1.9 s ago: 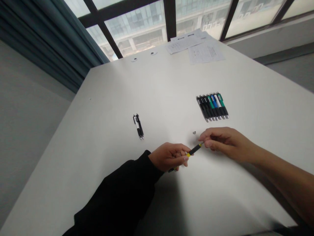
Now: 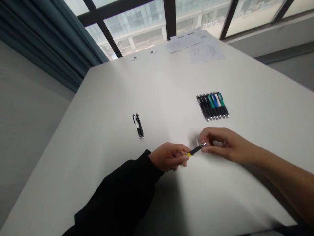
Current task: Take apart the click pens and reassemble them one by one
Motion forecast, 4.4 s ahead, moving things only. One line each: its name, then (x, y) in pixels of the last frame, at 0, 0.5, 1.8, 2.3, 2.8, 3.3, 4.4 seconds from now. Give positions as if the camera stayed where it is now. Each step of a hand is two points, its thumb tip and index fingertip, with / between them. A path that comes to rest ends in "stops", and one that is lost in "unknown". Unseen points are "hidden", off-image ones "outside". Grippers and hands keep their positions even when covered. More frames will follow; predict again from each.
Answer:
yellow click pen with black grip: (188, 155) (188, 155) (185, 149) (185, 150) (181, 140) (198, 109) (198, 108)
silver cone pen tip: (204, 145) (203, 145) (193, 173) (192, 174) (190, 157) hidden hidden
left hand: (192, 160)/(192, 157) (193, 161)/(192, 157) (181, 137)/(177, 125) (187, 145)/(180, 127) (183, 136)/(172, 121) (180, 130)/(169, 120) (143, 135)/(143, 133)
right hand: (201, 150)/(201, 146) (202, 148)/(209, 153) (192, 169)/(189, 166) (189, 166)/(188, 165) (184, 161)/(197, 164) (202, 123)/(206, 128) (202, 123)/(206, 131)

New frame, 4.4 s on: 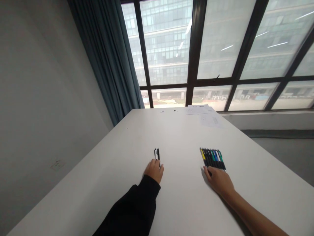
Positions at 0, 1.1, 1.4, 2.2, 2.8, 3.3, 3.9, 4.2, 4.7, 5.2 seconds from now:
black click pen: (159, 157) (180, 170) (184, 170) (186, 164) (186, 165) (186, 166) (186, 166) (186, 168) (192, 182) (175, 177)
left hand: (160, 164)/(160, 164) (174, 171)/(175, 168) (176, 172)/(176, 170) (174, 165)/(173, 165) (174, 163)/(172, 169) (174, 162)/(173, 171) (174, 162)/(174, 174) (174, 164)/(176, 174) (192, 195)/(188, 195) (188, 181)/(186, 182)
right hand: (204, 167)/(208, 177) (192, 173)/(190, 172) (194, 172)/(191, 170) (198, 165)/(198, 166) (198, 165)/(199, 172) (198, 165)/(200, 174) (199, 165)/(202, 177) (199, 164)/(203, 178) (198, 166)/(204, 180) (189, 179)/(192, 192)

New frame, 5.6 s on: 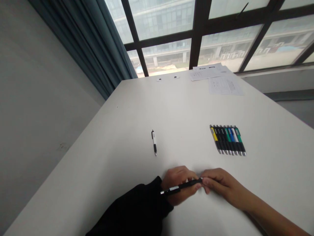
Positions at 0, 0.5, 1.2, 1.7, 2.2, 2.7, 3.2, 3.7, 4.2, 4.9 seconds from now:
black click pen: (182, 186) (183, 188) (181, 179) (182, 179) (180, 174) (179, 168) (175, 165) (174, 166) (171, 162) (175, 166)
silver cone pen tip: (202, 180) (204, 181) (202, 176) (202, 176) (201, 174) (201, 171) (208, 170) (205, 172) (204, 169) (202, 164)
thin black ink refill: hidden hidden hidden hidden hidden hidden (195, 170) (195, 171) (189, 161) (195, 170)
small metal pen spring: hidden hidden hidden hidden hidden hidden (200, 170) (199, 171) (195, 162) (200, 171)
left hand: (200, 186)/(198, 182) (198, 186)/(193, 193) (194, 177)/(196, 188) (195, 176)/(199, 183) (194, 172)/(200, 172) (193, 167)/(195, 169) (187, 163)/(185, 166) (190, 166)/(187, 167) (181, 157)/(177, 159) (190, 165)/(185, 167)
right hand: (202, 179)/(208, 194) (201, 179)/(209, 194) (201, 177)/(199, 181) (200, 177)/(200, 179) (200, 173)/(200, 180) (202, 174)/(203, 176) (207, 172)/(208, 174) (204, 173)/(205, 175) (206, 171)/(200, 169) (206, 174)/(202, 173)

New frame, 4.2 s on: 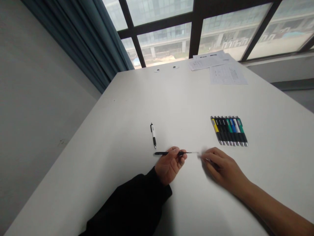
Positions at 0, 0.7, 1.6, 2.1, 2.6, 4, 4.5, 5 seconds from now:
black click pen: (170, 153) (174, 157) (170, 155) (170, 155) (170, 155) (162, 150) (178, 160) (189, 169)
thin black ink refill: (189, 153) (195, 161) (191, 158) (191, 158) (191, 158) (199, 157) (198, 157) (202, 160)
small metal pen spring: (195, 153) (201, 162) (201, 159) (201, 158) (200, 157) (200, 156) hidden hidden
left hand: (180, 149)/(177, 151) (190, 157)/(185, 158) (185, 152)/(181, 155) (186, 153)/(181, 155) (185, 152)/(181, 155) (178, 147)/(174, 149) (197, 162)/(189, 161) (210, 183)/(201, 173)
right hand: (207, 161)/(200, 160) (207, 165)/(203, 163) (207, 159)/(207, 162) (207, 158)/(206, 159) (207, 157)/(206, 160) (212, 161)/(213, 163) (205, 176)/(202, 165) (209, 183)/(204, 178)

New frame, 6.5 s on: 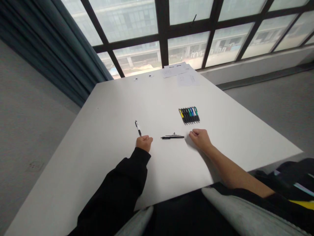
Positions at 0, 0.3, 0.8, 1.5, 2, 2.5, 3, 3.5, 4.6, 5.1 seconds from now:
thin black ink refill: (173, 135) (173, 135) (173, 135) (173, 135) (173, 135) (173, 135) (175, 136) (171, 140) (181, 128) (175, 132)
left hand: (151, 139)/(145, 144) (153, 140)/(146, 145) (152, 140)/(145, 145) (154, 142)/(147, 147) (170, 141)/(169, 138) (170, 139)/(169, 140) (167, 136)/(169, 134) (164, 136)/(169, 131) (166, 135)/(168, 136) (169, 137)/(171, 136)
right hand: (187, 132)/(188, 128) (186, 134)/(187, 130) (189, 132)/(192, 138) (188, 133)/(192, 139) (180, 140)/(182, 135) (180, 136)/(179, 132) (181, 136)/(181, 136) (179, 139)/(176, 140) (185, 123)/(190, 126) (177, 131)/(178, 131)

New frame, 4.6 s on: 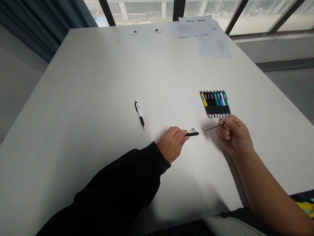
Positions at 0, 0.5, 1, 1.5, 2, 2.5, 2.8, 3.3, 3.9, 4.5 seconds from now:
black click pen: (186, 135) (188, 138) (190, 143) (190, 146) (188, 147) (188, 147) (188, 146) (189, 145) stops
thin black ink refill: (214, 127) (204, 134) (204, 132) (202, 132) (201, 131) (200, 132) (200, 132) (202, 134) stops
small metal pen spring: (193, 130) (193, 130) (193, 130) (193, 130) (193, 130) (193, 131) (202, 129) (206, 130) (205, 132) (203, 134)
left hand: (188, 137)/(188, 137) (192, 140)/(194, 136) (196, 139)/(194, 144) (199, 144)/(193, 147) (199, 147)/(191, 144) (196, 142)/(192, 144) (194, 142)/(192, 144) (195, 144)/(193, 146) stops
right hand: (223, 120)/(228, 126) (207, 133)/(209, 132) (205, 132)/(205, 132) (202, 134)/(204, 137) (202, 137)/(200, 134) (197, 133)/(195, 132) (202, 131)/(202, 132) (209, 130)/(208, 128) (207, 125)/(210, 132) (204, 129)/(207, 133)

